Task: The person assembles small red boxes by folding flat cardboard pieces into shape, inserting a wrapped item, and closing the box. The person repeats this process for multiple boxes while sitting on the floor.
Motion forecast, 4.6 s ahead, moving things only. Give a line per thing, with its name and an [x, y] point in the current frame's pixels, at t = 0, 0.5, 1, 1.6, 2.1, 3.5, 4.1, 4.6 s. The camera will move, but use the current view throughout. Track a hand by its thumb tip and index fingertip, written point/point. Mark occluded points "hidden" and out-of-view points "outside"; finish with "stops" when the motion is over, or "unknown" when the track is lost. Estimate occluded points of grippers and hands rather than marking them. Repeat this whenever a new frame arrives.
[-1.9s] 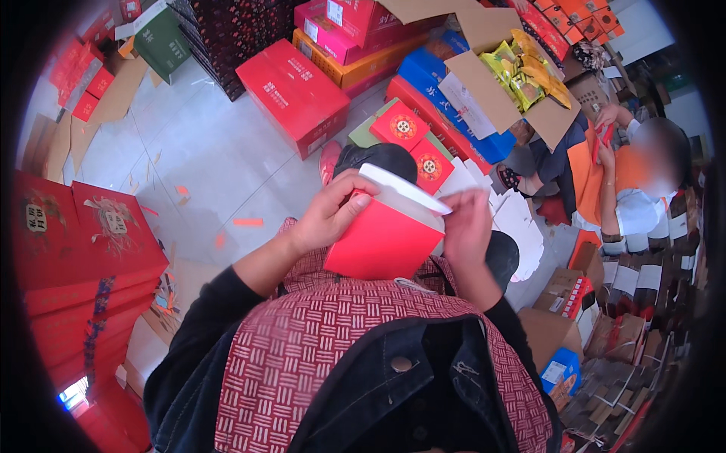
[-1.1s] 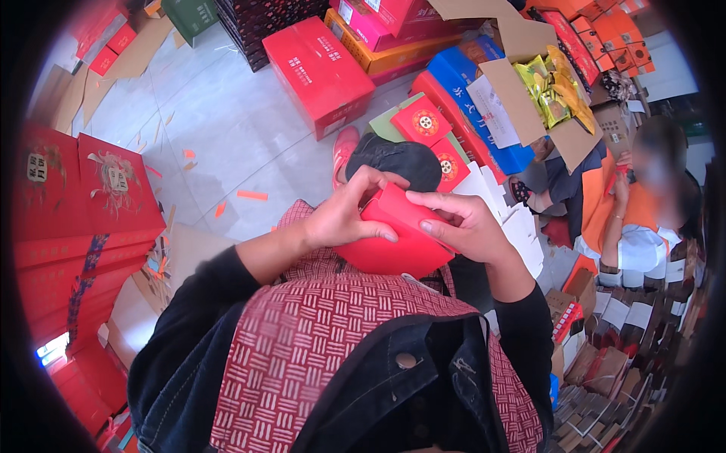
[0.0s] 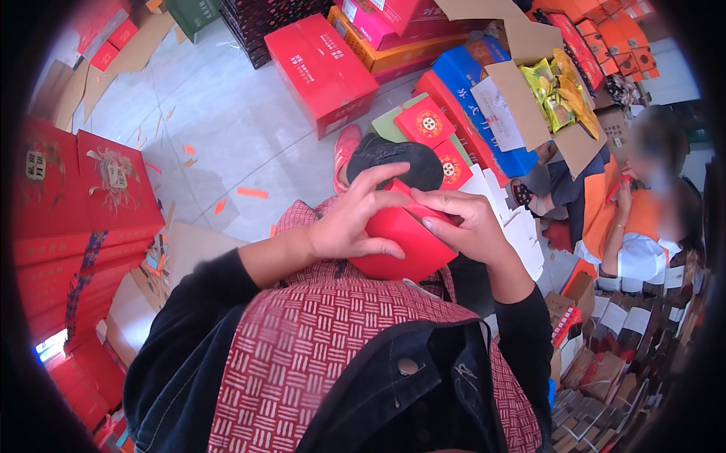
small red box with gold emblem: [405, 238] [406, 246] [419, 241] [410, 241] [395, 240] [433, 126] stops
red and white folding cardboard box: [483, 187] [483, 187] [483, 187] [483, 187] [483, 187] [490, 214] [479, 216] [480, 219]
left hand: [400, 255]/[408, 196] [404, 233]/[398, 213] [403, 218]/[392, 205] [402, 221]/[398, 205] [407, 239]/[415, 206] [409, 114]/[406, 106] [409, 203]/[403, 206] [417, 210]/[416, 217]
right hand: [430, 222]/[417, 196] [427, 226]/[412, 207] [455, 234]/[460, 213] [448, 242]/[449, 227] [431, 238]/[432, 232] [474, 213]/[479, 208] [434, 254]/[444, 244] [415, 246]/[424, 235]

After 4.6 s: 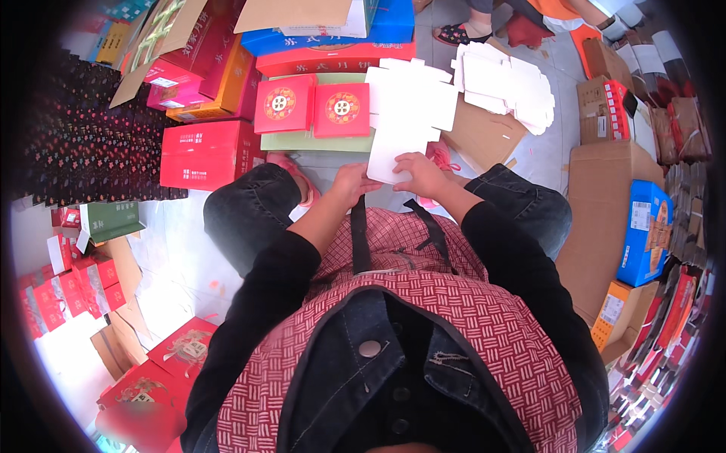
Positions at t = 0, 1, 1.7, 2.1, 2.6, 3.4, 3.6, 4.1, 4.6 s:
red and white folding cardboard box: [407, 118] [456, 42] [391, 118] [444, 247] [453, 237] stops
left hand: [366, 163]/[375, 166] [368, 139]/[354, 121] [310, 153]/[237, 30] [415, 212]/[414, 177] [435, 208]/[436, 183] [439, 219]/[435, 185] [439, 221]/[432, 177] [444, 211]/[448, 201] [446, 207]/[452, 200]
right hand: [397, 190]/[396, 172] [486, 26]/[488, 23] [436, 77]/[364, 66] [521, 96]/[433, 134] [459, 208]/[441, 183] [476, 197]/[449, 166] [475, 196]/[445, 170] [474, 197]/[443, 173] [481, 202]/[449, 178]

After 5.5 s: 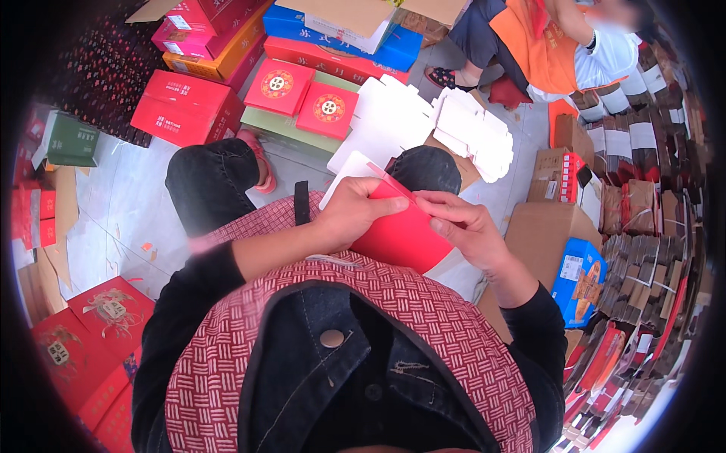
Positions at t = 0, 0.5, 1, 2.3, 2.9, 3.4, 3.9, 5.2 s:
red and white folding cardboard box: [403, 230] [423, 195] [428, 198] [432, 227] [428, 226] stops
left hand: [402, 202]/[405, 201] [376, 172]/[355, 133] [422, 159]/[427, 138] [429, 182]/[433, 169] [426, 184]/[430, 166] [423, 183]/[424, 175] [430, 201]/[431, 183] [466, 213]/[466, 211]
right hand: [432, 225]/[418, 203] [458, 201]/[466, 161] [477, 183]/[476, 167] [451, 189]/[444, 176] [448, 189]/[439, 174] [479, 206]/[471, 198] [470, 204]/[468, 201] [477, 214]/[477, 215]

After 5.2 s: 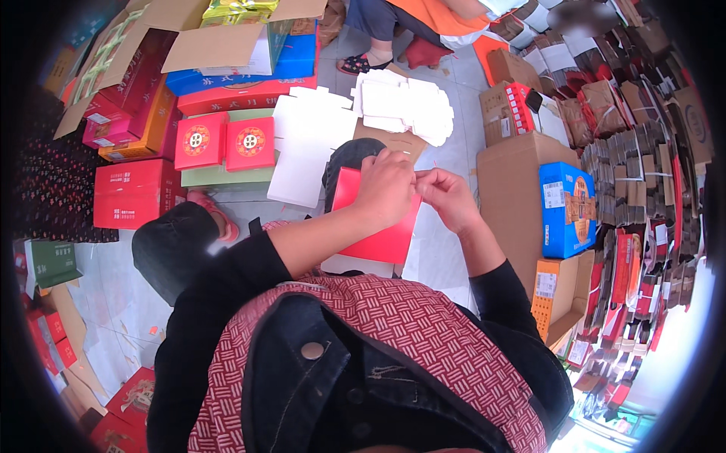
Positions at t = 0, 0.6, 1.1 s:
red and white folding cardboard box: [373, 220] [347, 222] [276, 195]
left hand: [408, 188]/[407, 186] [340, 194]/[348, 178] [244, 165]/[241, 141]
right hand: [420, 184]/[420, 185] [384, 196]/[385, 165] [285, 101]/[269, 73]

